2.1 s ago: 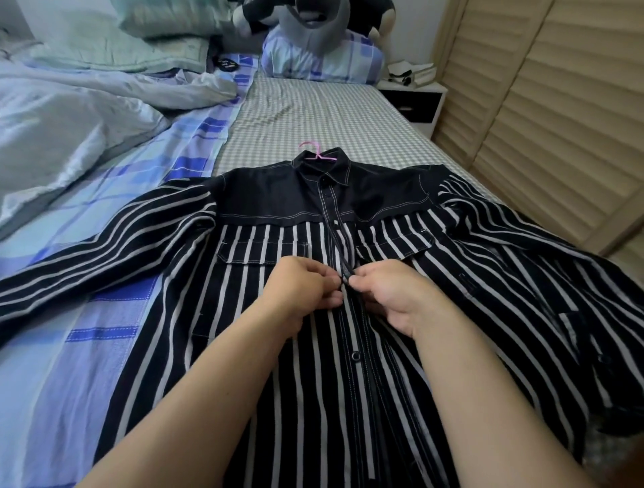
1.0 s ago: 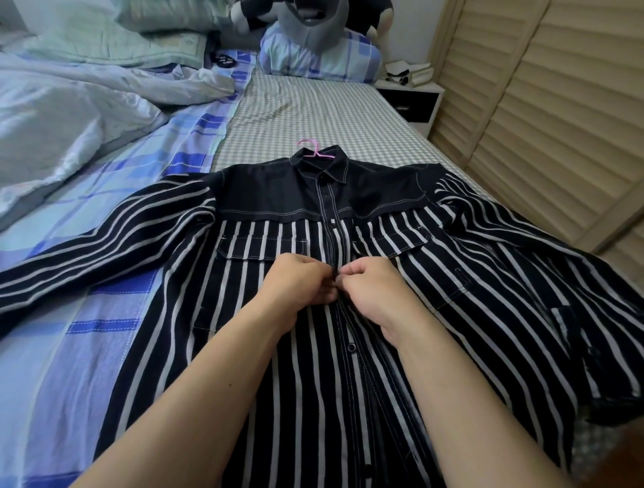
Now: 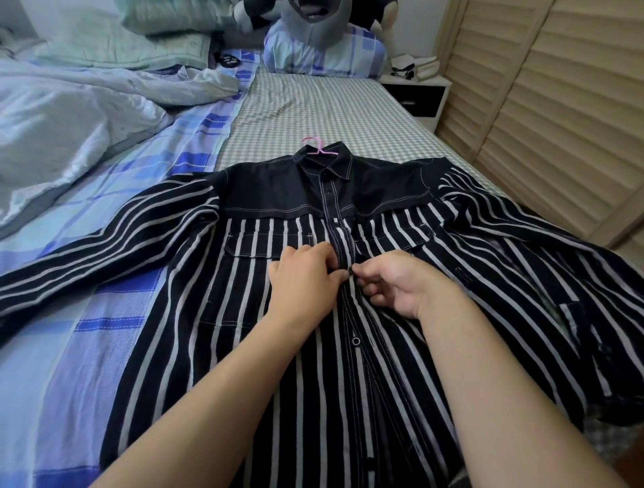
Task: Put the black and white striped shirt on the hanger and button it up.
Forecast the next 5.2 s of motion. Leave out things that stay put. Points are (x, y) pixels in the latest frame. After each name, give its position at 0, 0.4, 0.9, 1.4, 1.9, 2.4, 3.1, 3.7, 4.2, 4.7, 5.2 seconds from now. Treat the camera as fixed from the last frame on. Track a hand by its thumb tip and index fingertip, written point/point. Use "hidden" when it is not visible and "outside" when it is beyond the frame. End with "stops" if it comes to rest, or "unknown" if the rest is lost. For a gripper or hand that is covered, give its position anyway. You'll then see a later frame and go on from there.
black and white striped shirt: (348, 292) (350, 304) (351, 312) (349, 313) (354, 302) (351, 304) (350, 305) (351, 305) (352, 305) (348, 306) (346, 305)
left hand: (345, 264)/(332, 262) (334, 300)/(333, 283) (346, 398)/(329, 377) (335, 375)/(331, 378) (354, 344)/(358, 335) (349, 346)/(353, 345) (348, 347)/(351, 345) (349, 350)/(351, 347) (347, 346)/(350, 343) (342, 337)/(330, 331) (338, 344)/(335, 347)
right hand: (353, 272)/(351, 276) (388, 272)/(375, 275) (353, 356)/(371, 339) (364, 342)/(378, 352) (383, 323)/(376, 339) (359, 338)/(352, 345) (363, 341)/(356, 339) (368, 339)/(360, 339) (368, 350)/(362, 342) (358, 343)/(355, 338) (359, 353)/(352, 349)

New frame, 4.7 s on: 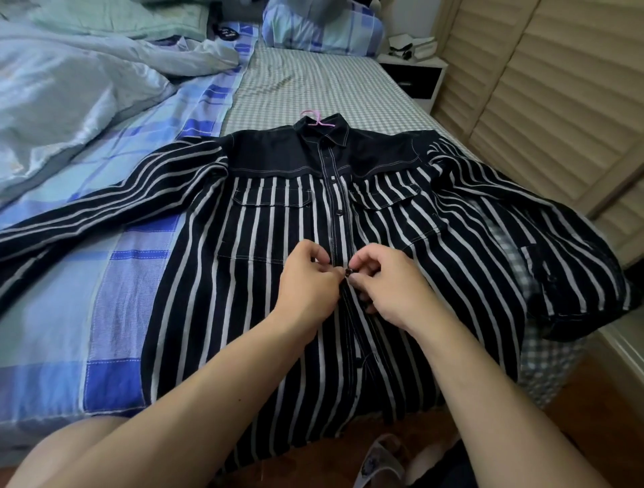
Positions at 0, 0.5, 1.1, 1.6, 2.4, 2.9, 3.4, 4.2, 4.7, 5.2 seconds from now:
black and white striped shirt: (342, 244) (341, 244) (350, 266) (349, 264) (349, 272) (348, 269) (348, 267) (346, 268) stops
left hand: (337, 269)/(327, 264) (333, 275)/(330, 279) (346, 381)/(344, 364) (349, 377)/(352, 378) (350, 369)/(353, 365) (349, 369)/(352, 365) (348, 365)/(349, 361) (346, 346)/(344, 354) (343, 354)/(335, 356) (340, 358)/(337, 360)
right hand: (350, 274)/(348, 269) (351, 283)/(345, 280) (363, 375)/(377, 359) (371, 357)/(371, 355) (363, 362)/(356, 365) (355, 361)/(357, 363) (354, 366)/(356, 360) (373, 359)/(359, 352) (355, 367)/(350, 351) (367, 370)/(365, 379)

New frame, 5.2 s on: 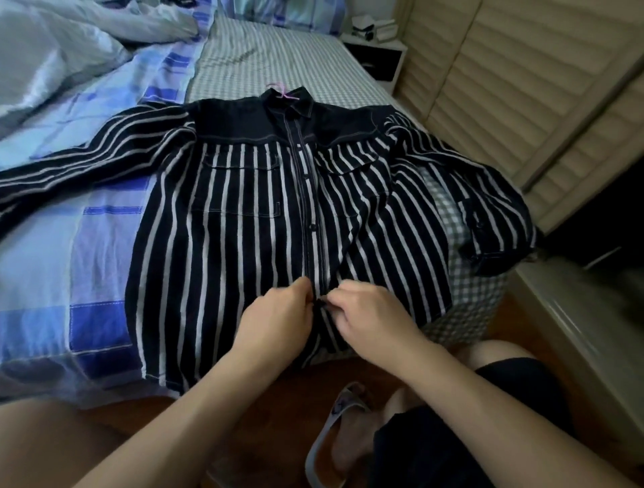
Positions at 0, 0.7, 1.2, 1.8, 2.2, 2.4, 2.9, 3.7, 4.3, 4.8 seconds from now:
black and white striped shirt: (310, 216) (309, 209) (353, 162) (296, 215) (312, 209) (323, 220) (321, 209) (318, 209) (315, 208) (312, 202)
left hand: (310, 294)/(307, 296) (339, 262)/(335, 265) outside (263, 311)/(271, 239) (98, 149)/(107, 114) (142, 238)/(157, 231) (101, 197)/(127, 189) (189, 255)/(211, 240) (242, 237)/(251, 227) (222, 223)/(233, 223)
right hand: (332, 301)/(331, 309) (504, 222)/(503, 226) outside (365, 208)/(362, 176) (437, 181)/(436, 173) (454, 207)/(453, 206) (377, 163)/(371, 161) (291, 242)/(261, 226) (257, 238)/(253, 238) (259, 214)/(258, 216)

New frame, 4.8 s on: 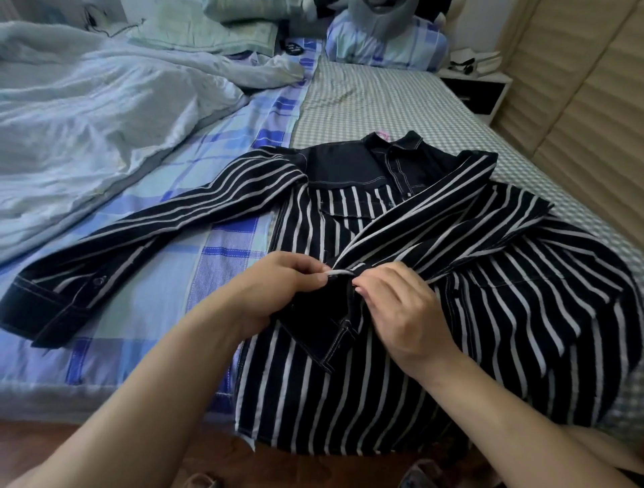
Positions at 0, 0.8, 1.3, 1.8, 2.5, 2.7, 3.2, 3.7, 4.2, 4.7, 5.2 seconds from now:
black and white striped shirt: (428, 272) (414, 271) (419, 271) (420, 272) (422, 272) (424, 272) (421, 268) (419, 271) (424, 272) (420, 283) (393, 254)
left hand: (325, 281)/(337, 285) (335, 283)/(342, 291) (338, 301)/(341, 299) (333, 300)/(340, 295) (333, 299)/(335, 294) (336, 300)/(341, 297) (339, 296)/(346, 285) (334, 300)/(347, 292) (296, 352)/(307, 309) (302, 345)/(309, 332) (271, 271)/(279, 281)
right hand: (366, 277)/(362, 278) (354, 283)/(348, 286) (349, 290)/(354, 295) (342, 302)/(347, 288) (351, 290)/(354, 291) (355, 295)/(356, 298) (361, 280)/(362, 293) (357, 286)/(360, 298) (373, 305)/(355, 295) (318, 404)/(347, 357) (378, 266)/(369, 265)

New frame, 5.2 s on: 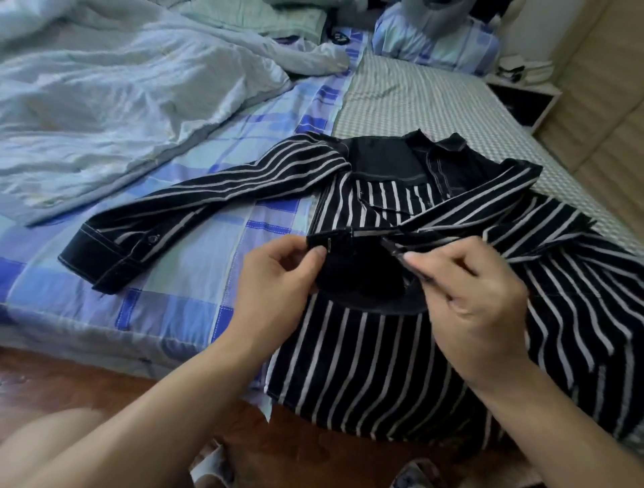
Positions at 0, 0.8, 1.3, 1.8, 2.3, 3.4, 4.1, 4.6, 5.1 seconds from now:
black and white striped shirt: (443, 247) (417, 249) (412, 248) (408, 249) (422, 252) (439, 254) (441, 270) (434, 279) (442, 282)
left hand: (318, 249)/(325, 259) (343, 279)/(343, 290) (339, 283)/(348, 287) (341, 301)/(337, 310) (334, 296)/(338, 297) (320, 288)/(321, 303) (324, 327)/(333, 306) (309, 328)/(330, 297) (382, 419)/(400, 428)
right hand: (426, 256)/(417, 254) (371, 289)/(353, 305) (371, 297)/(345, 310) (366, 306)/(344, 308) (345, 299)/(340, 283) (346, 298)/(331, 289) (357, 304)/(351, 301) (448, 318)/(450, 317) outside

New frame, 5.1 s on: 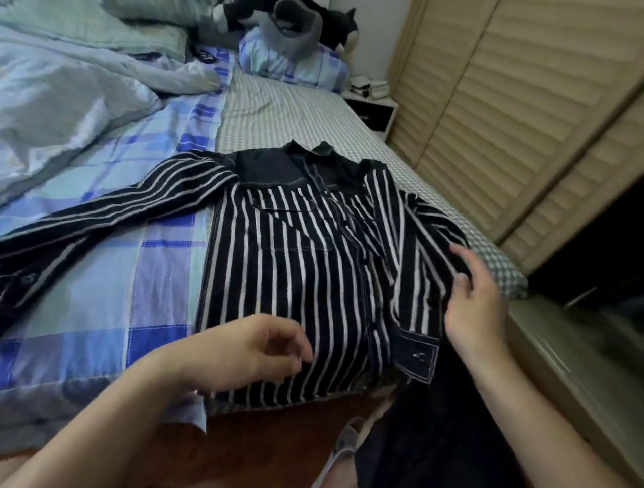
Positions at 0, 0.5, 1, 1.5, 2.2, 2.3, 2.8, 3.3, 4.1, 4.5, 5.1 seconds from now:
black and white striped shirt: (327, 257) (335, 248) (321, 228) (382, 53) outside outside hidden outside outside hidden hidden
pink hanger: hidden (317, 136) (304, 141) outside hidden hidden hidden hidden hidden hidden hidden
left hand: (299, 364)/(312, 363) (278, 217)/(288, 214) (256, 219)/(253, 210) (315, 2)/(325, 17) unknown
right hand: (460, 273)/(448, 248) (414, 209)/(405, 215) (344, 169)/(347, 175) outside unknown

